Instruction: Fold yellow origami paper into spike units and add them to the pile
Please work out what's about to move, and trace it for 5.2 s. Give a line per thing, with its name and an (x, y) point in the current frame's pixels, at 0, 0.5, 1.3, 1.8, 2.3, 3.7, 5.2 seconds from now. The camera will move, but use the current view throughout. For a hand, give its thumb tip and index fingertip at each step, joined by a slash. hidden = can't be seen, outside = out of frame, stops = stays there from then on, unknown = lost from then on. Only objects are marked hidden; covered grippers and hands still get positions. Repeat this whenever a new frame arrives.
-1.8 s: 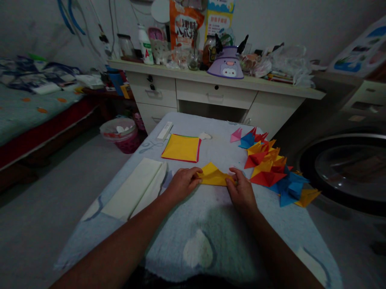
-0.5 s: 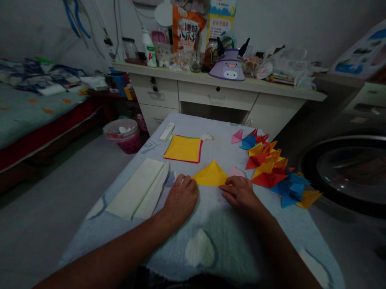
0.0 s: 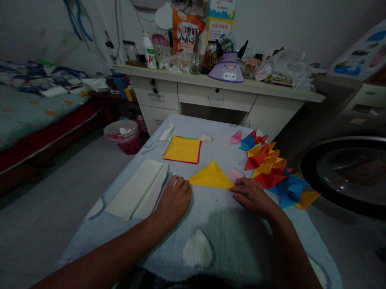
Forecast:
yellow origami paper: (212, 177) (213, 177) (225, 180) (214, 184) (212, 185) stops
left hand: (186, 191)/(187, 191) (189, 187)/(194, 172) (206, 167)/(203, 157) (200, 181)/(204, 175) (197, 184)/(204, 174) (197, 179)/(204, 173) (196, 175)/(198, 176)
right hand: (236, 195)/(230, 191) (231, 191)/(231, 180) (245, 176)/(248, 170) (228, 185)/(223, 178) (220, 190)/(213, 184) (215, 195)/(209, 184) (219, 192)/(214, 183)

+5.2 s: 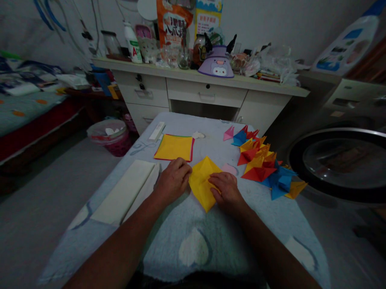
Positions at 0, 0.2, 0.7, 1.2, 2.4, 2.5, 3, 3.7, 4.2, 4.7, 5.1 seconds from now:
left hand: (189, 174)/(192, 175) (189, 175)/(193, 174) (191, 182)/(197, 177) (190, 180)/(195, 175) (188, 176)/(193, 169) (188, 175)/(192, 170) (190, 176)/(194, 177) (193, 177)/(194, 180) (198, 179)/(199, 181) (205, 185)/(207, 184) (205, 186)/(208, 185)
right hand: (213, 188)/(208, 181) (226, 179)/(226, 167) (228, 180)/(226, 171) (222, 183)/(222, 170) (225, 179)/(220, 178) (224, 179)/(220, 178) (223, 179)/(220, 179) (224, 184)/(222, 182) (221, 183)/(219, 180) (214, 187)/(216, 188) (214, 189)/(210, 190)

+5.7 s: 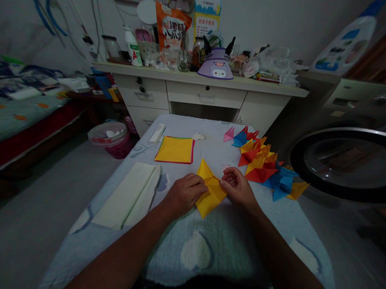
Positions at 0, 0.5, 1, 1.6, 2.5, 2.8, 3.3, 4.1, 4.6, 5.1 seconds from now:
yellow origami paper: (209, 189) (210, 189) (210, 188) (209, 186) (209, 186) (208, 187) (207, 190) (204, 187) (203, 190) (207, 201)
left hand: (205, 190)/(208, 192) (207, 192)/(208, 194) (202, 185)/(201, 186) (199, 182)/(198, 185) (203, 185)/(205, 185) (206, 185)/(208, 184) (208, 187)/(209, 186) (198, 179)/(198, 180) (201, 182)/(201, 183) (210, 191)/(208, 193)
right hand: (220, 181)/(224, 173) (222, 179)/(222, 180) (227, 181)/(223, 179) (228, 190)/(220, 178) (218, 187)/(214, 191) (220, 189)/(215, 186) (215, 189)/(212, 185) (215, 191)/(211, 181) (215, 193)/(212, 182) (207, 193)/(208, 191)

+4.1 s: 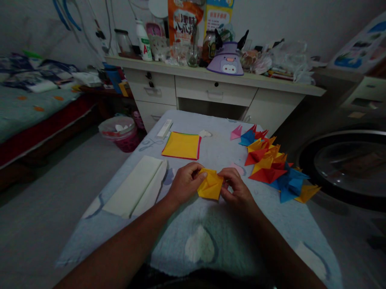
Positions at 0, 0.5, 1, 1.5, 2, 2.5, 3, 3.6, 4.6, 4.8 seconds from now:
yellow origami paper: (210, 184) (209, 187) (213, 197) (219, 189) (217, 186) (218, 187) (219, 184) (216, 177) (216, 188) (218, 187)
left hand: (205, 175)/(204, 176) (207, 179)/(208, 180) (216, 187)/(214, 189) (210, 185)/(207, 181) (205, 184)/(208, 183) (203, 189)/(212, 166) (218, 197)/(211, 160) (216, 184)/(211, 172) (218, 191)/(215, 187) (220, 193)/(219, 192)
right hand: (221, 188)/(218, 177) (221, 190)/(219, 179) (213, 189)/(214, 188) (222, 180)/(223, 181) (220, 182)/(217, 183) (223, 181)/(222, 182) (221, 183)/(223, 183) (218, 187)/(219, 173) (218, 183)/(221, 186) (222, 180)/(225, 183)

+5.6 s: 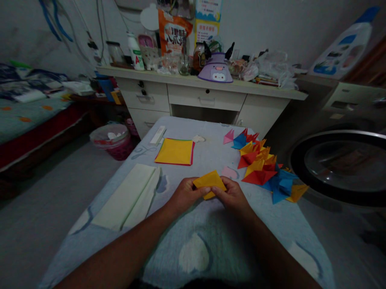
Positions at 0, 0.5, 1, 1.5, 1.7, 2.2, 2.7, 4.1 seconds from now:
yellow origami paper: (210, 184) (209, 182) (208, 179) (207, 179) (206, 179) (208, 179) (205, 177) (203, 176)
left hand: (211, 189)/(211, 188) (200, 174)/(201, 190) (203, 186)/(201, 172) (202, 186)/(200, 172) (202, 186)/(199, 172) (202, 186)/(205, 184) (201, 187)/(207, 177) (197, 186)/(203, 168)
right hand: (211, 189)/(210, 186) (215, 183)/(213, 186) (216, 186)/(221, 168) (217, 187)/(215, 175) (217, 187)/(214, 175) (217, 186)/(217, 179) (218, 184)/(220, 174) (217, 189)/(212, 177)

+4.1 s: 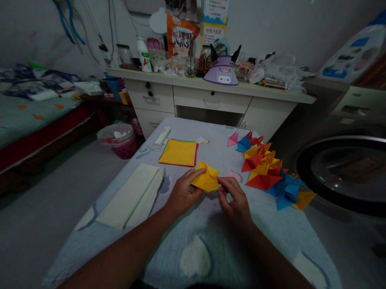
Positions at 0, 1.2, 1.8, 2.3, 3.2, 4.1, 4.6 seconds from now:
yellow origami paper: (206, 178) (208, 180) (208, 181) (208, 182) (214, 195) (212, 185) (212, 186)
left hand: (200, 188)/(207, 170) (202, 191)/(210, 173) (209, 192)/(197, 159) (212, 187)/(210, 183) (215, 200)/(212, 197) (205, 189)/(208, 178) (203, 189)/(210, 184)
right hand: (221, 192)/(215, 179) (220, 192)/(212, 187) (218, 189)/(218, 187) (216, 190)/(223, 180) (220, 186)/(220, 191) (220, 189)/(223, 178) (220, 190)/(222, 191)

